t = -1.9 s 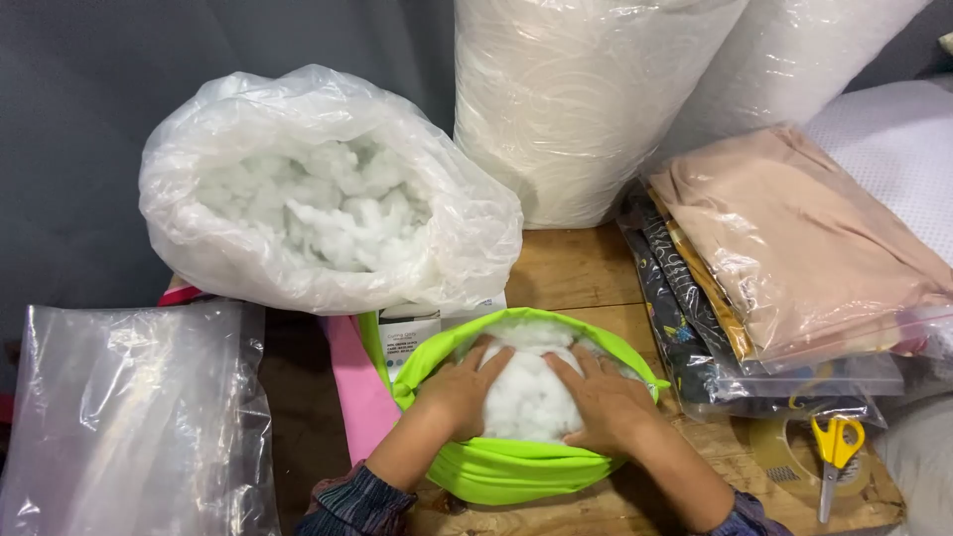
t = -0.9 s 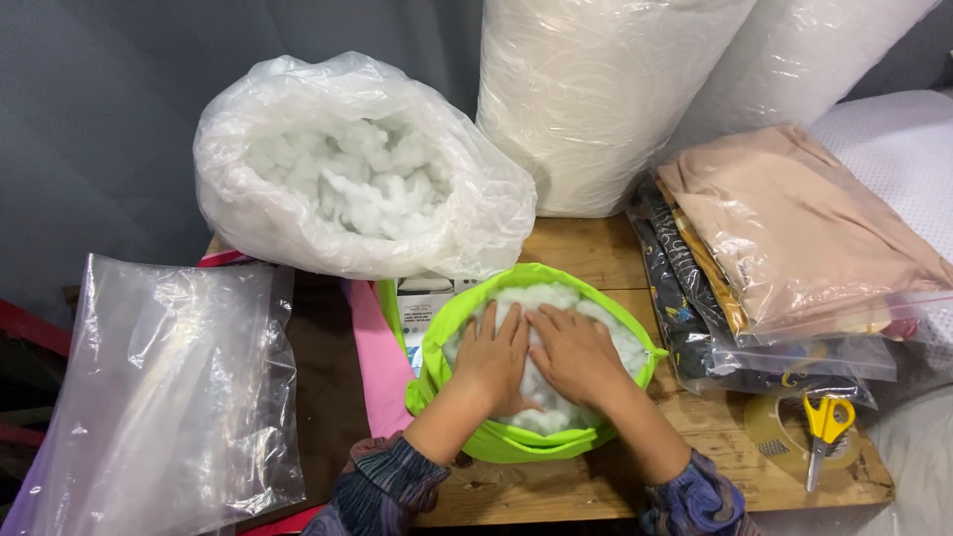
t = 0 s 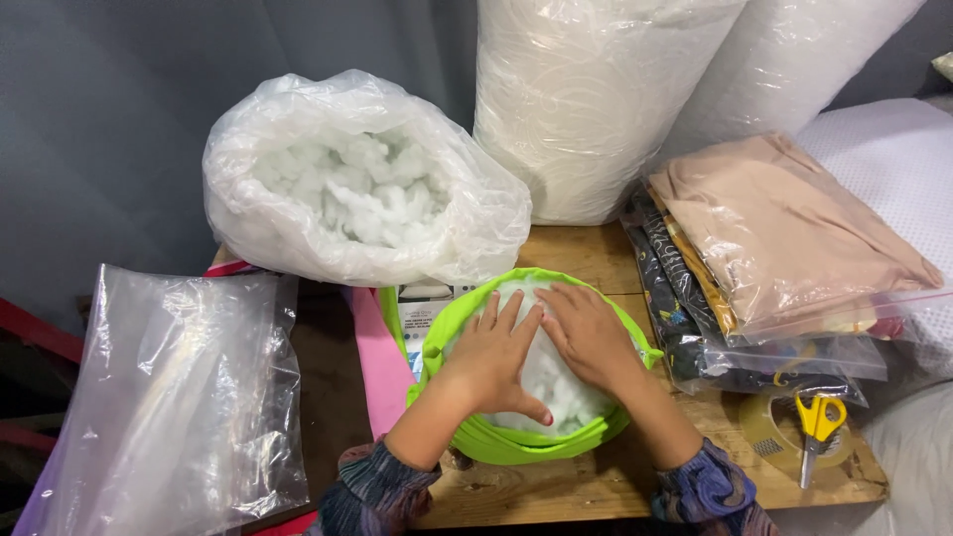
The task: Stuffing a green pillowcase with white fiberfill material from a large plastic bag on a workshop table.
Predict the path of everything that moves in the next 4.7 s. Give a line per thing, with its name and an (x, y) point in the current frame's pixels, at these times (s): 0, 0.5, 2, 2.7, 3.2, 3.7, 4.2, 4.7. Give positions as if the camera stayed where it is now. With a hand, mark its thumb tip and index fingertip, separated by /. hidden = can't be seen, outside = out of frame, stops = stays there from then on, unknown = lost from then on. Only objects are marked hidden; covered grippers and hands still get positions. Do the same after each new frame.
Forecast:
handful of white fiberfill: hidden hidden hidden hidden (382, 220) (400, 165) (493, 270) (485, 303)
left hand: (550, 423)/(536, 309) (518, 415)/(513, 337) (530, 360)/(518, 320) (392, 224)/(380, 200) (377, 243)/(375, 238) (378, 174)/(395, 158) (526, 291)/(509, 235) (511, 308)/(500, 306)
right hand: (542, 319)/(536, 295) (523, 419)/(520, 349) (530, 360)/(530, 322) (416, 239)/(401, 191) (388, 224)/(387, 210) (408, 172)/(401, 145) (507, 288)/(494, 269) (566, 294)/(563, 280)

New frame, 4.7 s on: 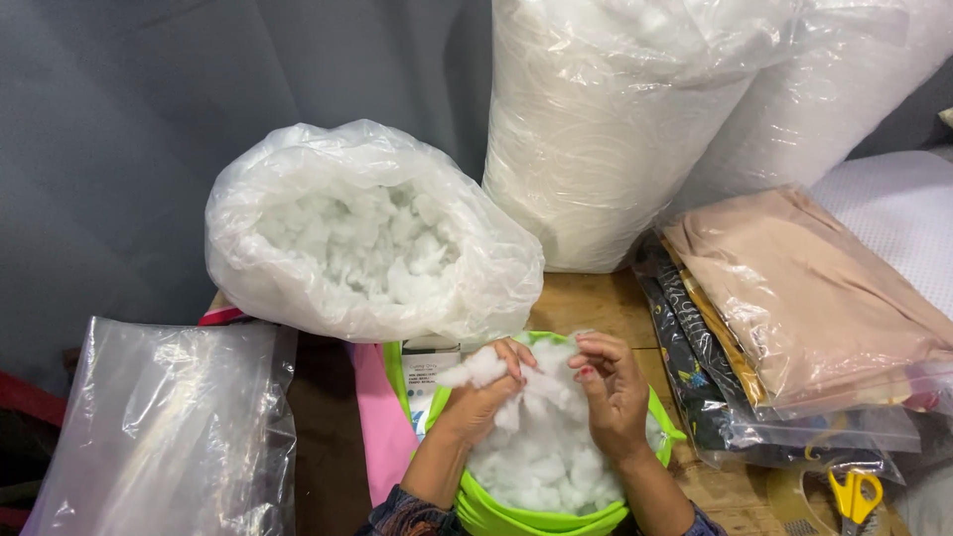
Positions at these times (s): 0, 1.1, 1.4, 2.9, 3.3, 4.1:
handful of white fiberfill: (499, 372) (467, 418) (467, 416) (477, 398) (486, 405) (469, 404)
left hand: (526, 378)/(515, 377) (479, 431)/(467, 416) (476, 426)/(465, 407) (501, 408)/(487, 399) (522, 412)/(503, 399) (525, 405)/(503, 407)
right hand: (586, 366)/(582, 349) (607, 377)/(595, 365) (575, 405)/(567, 364) (607, 376)/(615, 371) (587, 379)/(604, 378) (590, 379)/(597, 379)

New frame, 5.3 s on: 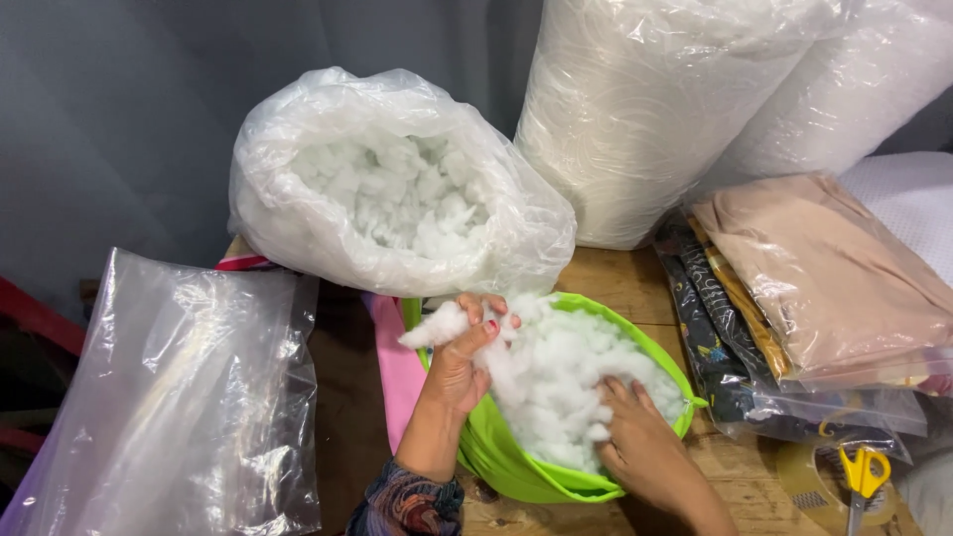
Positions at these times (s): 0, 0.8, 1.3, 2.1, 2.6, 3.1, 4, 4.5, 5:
handful of white fiberfill: (465, 331) (482, 340) (510, 348) (518, 356) (493, 345) (477, 335) (543, 375) (520, 370) (532, 351)
left hand: (498, 327)/(473, 328) (523, 341)/(503, 334) (550, 348)/(539, 337) (562, 348)/(554, 343) (546, 341)/(533, 336) (515, 321)/(498, 320) (584, 374)/(585, 352) (576, 373)/(570, 368) (562, 369)/(569, 315)
right hand: (604, 440)/(579, 400) (553, 400)/(551, 389) (571, 371)/(582, 347) (594, 367)/(602, 331) (637, 339)/(653, 316) (717, 320)/(730, 303) (592, 371)/(601, 353) (627, 351)/(644, 337) (635, 338)/(629, 323)

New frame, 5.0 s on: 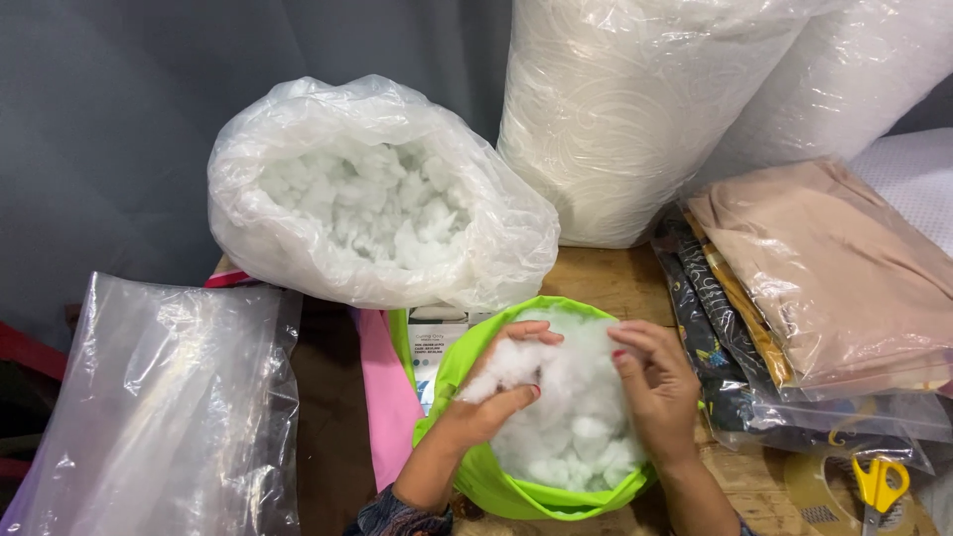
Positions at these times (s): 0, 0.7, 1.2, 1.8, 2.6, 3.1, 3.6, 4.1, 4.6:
handful of white fiberfill: (505, 369) (482, 356) (496, 373) (463, 356) (493, 374) (469, 358) (512, 381) (476, 361) (485, 369)
left hand: (538, 387)/(544, 330) (527, 366)/(530, 347) (546, 383)/(522, 375) (512, 359)/(487, 347) (540, 387)/(540, 368) (524, 362)/(510, 349) (564, 391)/(552, 355) (532, 356)/(520, 344) (530, 347)/(515, 335)
right hand: (619, 351)/(612, 335) (647, 354)/(650, 344) (601, 382)/(605, 378) (562, 428)/(541, 378) (599, 367)/(596, 334) (630, 353)/(635, 341) (575, 379)/(580, 373) (635, 358)/(639, 357) (558, 428)/(565, 421)

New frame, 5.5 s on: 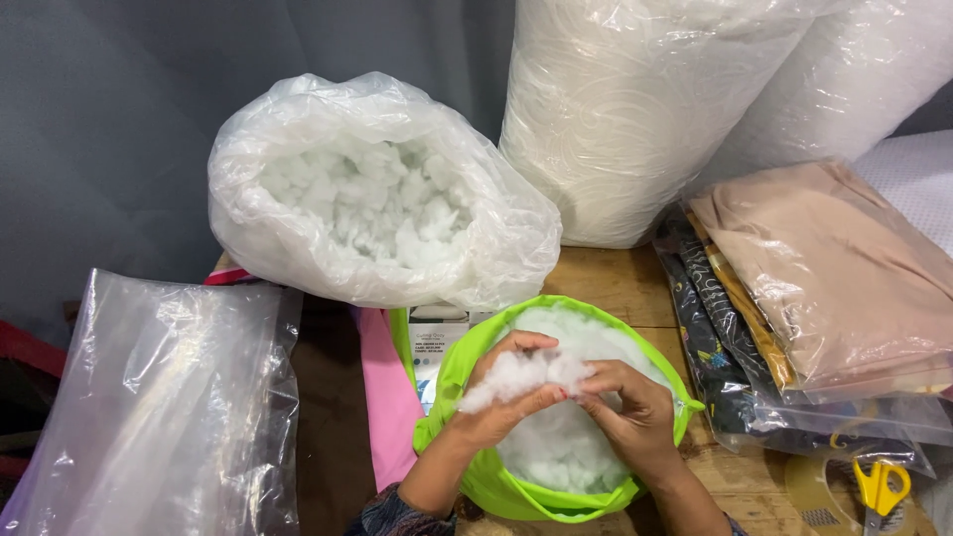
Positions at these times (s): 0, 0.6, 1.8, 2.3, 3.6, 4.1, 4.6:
handful of white fiberfill: (521, 377) (494, 376) (468, 354) (492, 360) (531, 361) (547, 391) (550, 388)
left hand: (564, 393)/(552, 347) (547, 374)/(543, 368) (510, 341)/(522, 346) (535, 374)/(536, 341) (524, 384)/(487, 301) (541, 399)/(538, 337) (541, 409)/(546, 337)
right hand: (579, 398)/(583, 391) (620, 379)/(632, 372) (522, 434)/(505, 412) (552, 412)/(530, 357) (622, 378)/(618, 372) (569, 399)/(568, 395) (569, 399)/(570, 398)

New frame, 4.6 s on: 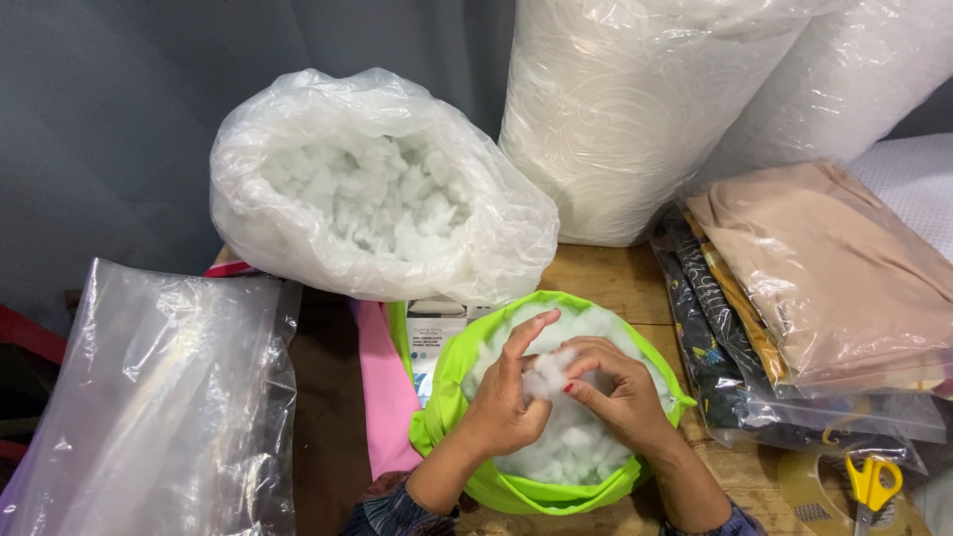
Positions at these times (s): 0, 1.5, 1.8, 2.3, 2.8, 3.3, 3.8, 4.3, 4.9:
left hand: (537, 395)/(542, 323) (527, 377)/(530, 369) (535, 360)/(510, 375) (550, 372)/(561, 366) (565, 423)/(549, 353) (562, 437)/(547, 352) (551, 444)/(536, 360) (559, 393)/(554, 333) (547, 417)/(539, 359)
right hand: (564, 385)/(566, 385) (564, 400)/(570, 367) (578, 375)/(580, 346) (565, 376)/(565, 370) (551, 416)/(550, 357) (551, 422)/(548, 359) (538, 425)/(543, 358) (593, 402)/(577, 355) (552, 417)/(559, 361)

